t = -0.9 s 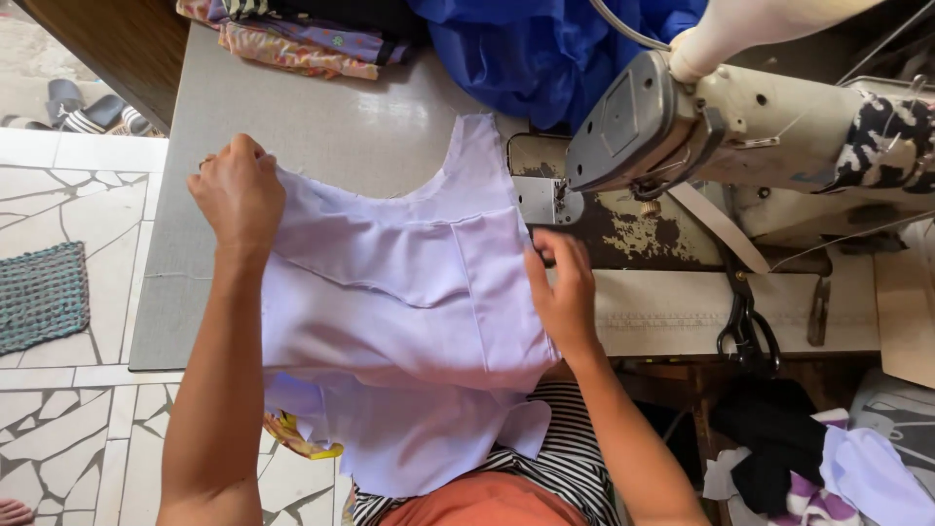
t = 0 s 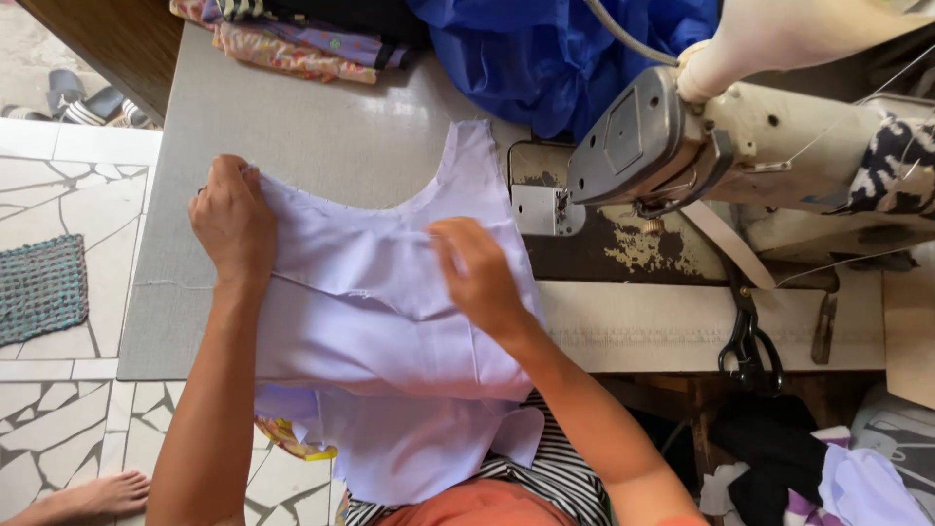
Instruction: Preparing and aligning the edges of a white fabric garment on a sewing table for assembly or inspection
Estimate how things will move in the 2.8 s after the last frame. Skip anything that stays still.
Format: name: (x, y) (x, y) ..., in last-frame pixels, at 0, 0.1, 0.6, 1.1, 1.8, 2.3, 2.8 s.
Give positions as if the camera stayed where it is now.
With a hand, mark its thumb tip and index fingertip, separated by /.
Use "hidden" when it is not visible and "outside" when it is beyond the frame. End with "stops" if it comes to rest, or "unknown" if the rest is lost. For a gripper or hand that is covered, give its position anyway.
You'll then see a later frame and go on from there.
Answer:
white sleeveless fabric garment: (397, 304) (397, 305) (389, 317) (388, 293) (356, 261) (333, 265) (341, 256)
left hand: (252, 173)/(244, 173) (251, 173)/(241, 173) (253, 181)/(243, 179) (238, 143)/(233, 140) (177, 126)/(171, 120) (145, 133)/(140, 137) (146, 136)/(142, 141)
right hand: (436, 239)/(432, 222) (376, 247)/(374, 218) (343, 305)/(339, 251) (574, 355)/(566, 355) (484, 247)/(478, 236) (415, 152)/(428, 152) (412, 151)/(431, 155)

